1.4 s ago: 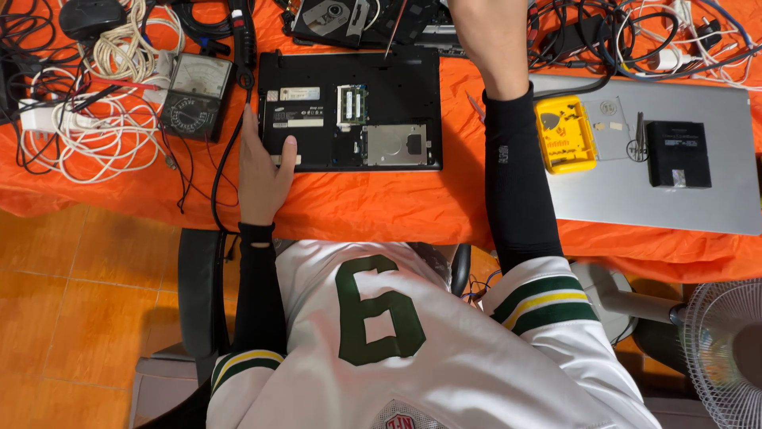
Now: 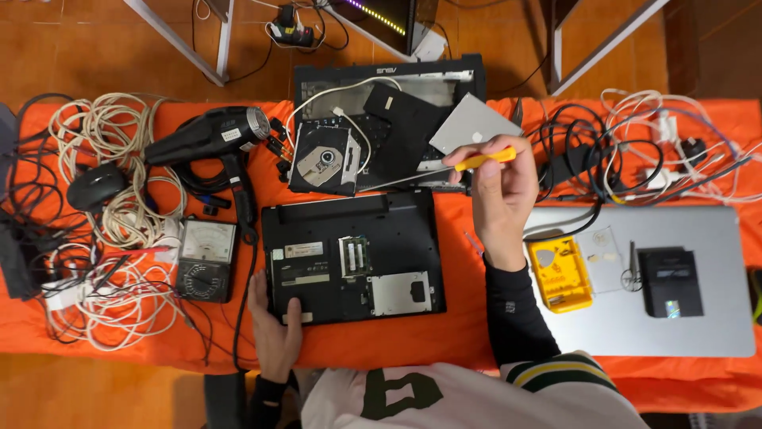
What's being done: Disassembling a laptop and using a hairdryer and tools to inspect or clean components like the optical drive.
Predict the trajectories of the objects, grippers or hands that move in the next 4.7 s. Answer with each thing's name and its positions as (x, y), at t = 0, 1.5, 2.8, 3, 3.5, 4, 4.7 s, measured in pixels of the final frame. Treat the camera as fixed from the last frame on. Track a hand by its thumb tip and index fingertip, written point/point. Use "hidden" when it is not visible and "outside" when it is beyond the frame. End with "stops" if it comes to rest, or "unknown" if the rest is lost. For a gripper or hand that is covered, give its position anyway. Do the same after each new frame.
yellow-handled screwdriver: (441, 170) (475, 217) (532, 203) (527, 209) (503, 161) (667, 186) (664, 309)
left hand: (293, 301)/(252, 276) (287, 306)/(262, 280) (259, 282)/(248, 255) (261, 277)/(247, 251) (266, 276)/(250, 248) (258, 273)/(254, 247) (269, 260)/(267, 232)
right hand: (490, 162)/(486, 154) (538, 215)/(535, 204) (620, 213)/(602, 191) (619, 215)/(605, 194) (645, 165)/(623, 151) (702, 221)/(678, 205) (734, 350)/(739, 334)

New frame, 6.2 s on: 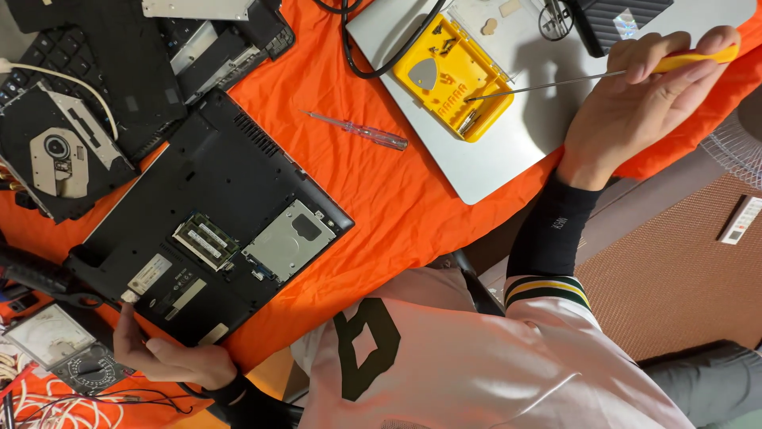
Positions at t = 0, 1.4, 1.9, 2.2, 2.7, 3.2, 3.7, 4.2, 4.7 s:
yellow-handled screwdriver: (607, 75) (640, 144) (636, 153) (629, 162) (629, 156) (647, 162) (647, 161) (666, 200) outside
left hand: (149, 339)/(125, 314) (179, 331)/(152, 314) (178, 333)/(152, 318) (178, 329)/(155, 314) (177, 325)/(155, 311) (177, 319)/(157, 303) (175, 316)/(157, 297) (176, 324)/(155, 312) (183, 328)/(161, 314)
right hand: (702, 65)/(685, 49) (748, 89)/(738, 70) (738, 84)/(707, 79) (732, 97)/(699, 91) (728, 103)/(704, 91) (722, 105)/(715, 80) (722, 104)/(718, 83) (748, 134)/(737, 117) (460, 198)/(475, 203)

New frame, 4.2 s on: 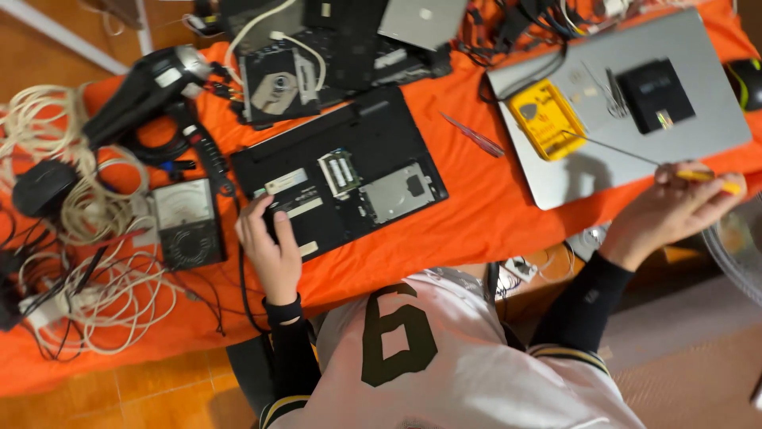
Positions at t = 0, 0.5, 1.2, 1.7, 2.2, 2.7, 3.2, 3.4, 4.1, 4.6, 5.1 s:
yellow-handled screwdriver: (661, 164) (499, 210) (452, 178) (421, 195) (421, 195) hidden hidden hidden hidden hidden hidden
black Samsung laptop: (339, 174) (339, 174) (339, 174) (335, 189) (337, 192) (303, 184) stops
open optical drive: (277, 86) (277, 86) (277, 86) (277, 86) (277, 86) (277, 86) (266, 71) (267, 70) (271, 70) (272, 64) (265, 57)
left hand: (278, 212)/(268, 198) (280, 218)/(269, 203) (282, 217)/(272, 204) (276, 216)/(255, 200) (271, 213)/(268, 200) (234, 82)/(228, 79) (252, 95)/(232, 85) (255, 94)/(233, 87) (254, 97)/(235, 91) (255, 94)/(246, 90) (247, 94)/(255, 79)
right hand: (720, 185)/(711, 178) (514, 187)/(525, 187) (478, 190)/(471, 178) (428, 182)/(431, 156) (437, 174)/(441, 151) (392, 109)/(395, 95) (289, 114)/(292, 31) (295, 125)/(284, 34) (299, 109)/(280, 33) (291, 98)/(281, 28) (291, 107)/(265, 17)

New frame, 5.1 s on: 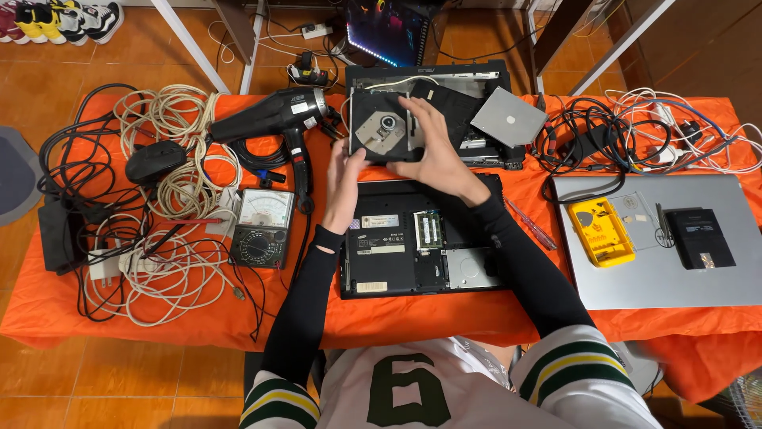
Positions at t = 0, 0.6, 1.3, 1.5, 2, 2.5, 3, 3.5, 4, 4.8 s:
open optical drive: (383, 127) (392, 167) (381, 176) (381, 175) (381, 177) (382, 178) (385, 180) (388, 182) (388, 182) (378, 178)
silver square drive cover: (508, 118) (508, 118) (508, 142) (508, 141) (501, 143) (507, 140) (491, 138) (486, 136) (498, 136) (496, 140)
left hand: (359, 151)/(366, 140) (350, 175)/(382, 161) (338, 185)/(363, 167) (338, 185)/(365, 167) (340, 188)/(367, 171) (340, 188)/(367, 171) (343, 189)/(370, 173) (351, 193)/(375, 178) (353, 197)/(375, 180) (372, 205)/(368, 178)
right hand: (390, 171)/(399, 100) (435, 205)/(463, 140) (494, 181)/(527, 154) (500, 180)/(524, 156) (505, 174)/(516, 161) (529, 166)/(550, 145) (513, 173)/(515, 160) (505, 173)/(507, 165) (511, 173)/(514, 166) (507, 178)/(507, 165)

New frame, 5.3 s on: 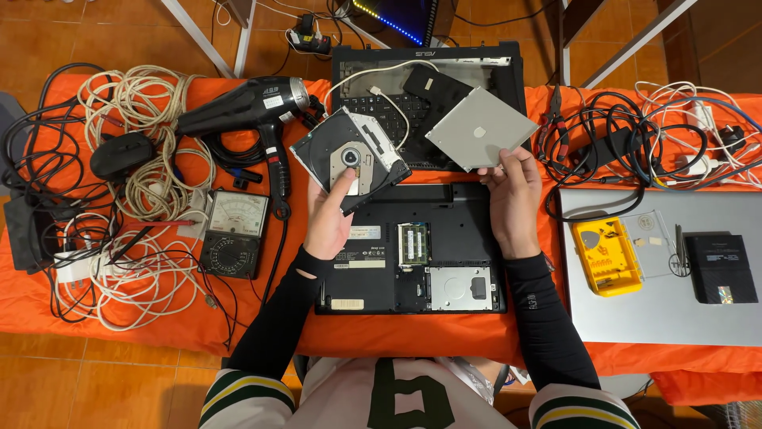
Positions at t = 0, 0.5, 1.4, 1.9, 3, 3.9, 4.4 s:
left hand: (349, 175)/(341, 152) (351, 177)/(347, 155) (353, 180)/(348, 156) (354, 181)/(350, 157) (357, 192)/(352, 164) stops

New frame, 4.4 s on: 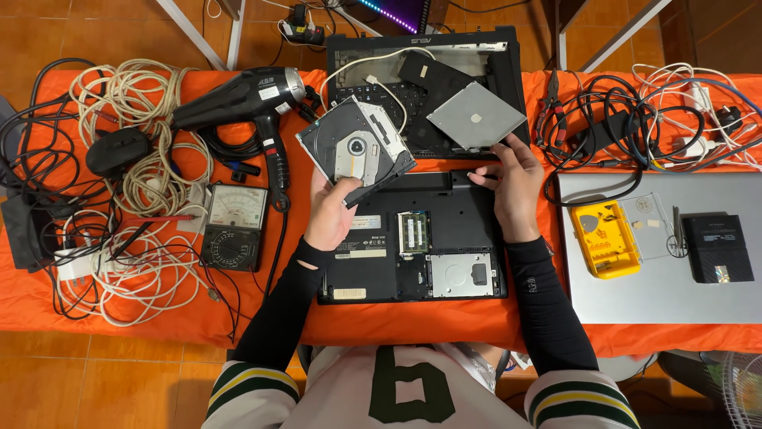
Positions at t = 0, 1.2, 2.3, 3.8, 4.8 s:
open optical drive: (355, 149) (184, 94) (281, 103) (315, 119) (310, 126)
silver square drive cover: (476, 116) (478, 88) stops
black hairdryer: (246, 97) (268, 76) (451, 137) (464, 139) (469, 142)
left hand: (354, 182)/(347, 151) (207, 127)/(176, 101) (304, 138)/(269, 102) (335, 166)/(302, 122) (329, 164)/(274, 113)
right hand: (501, 146)/(502, 132) (261, 124)/(280, 123) (447, 169)/(442, 164) (445, 184)/(447, 182) (447, 184)/(443, 179)

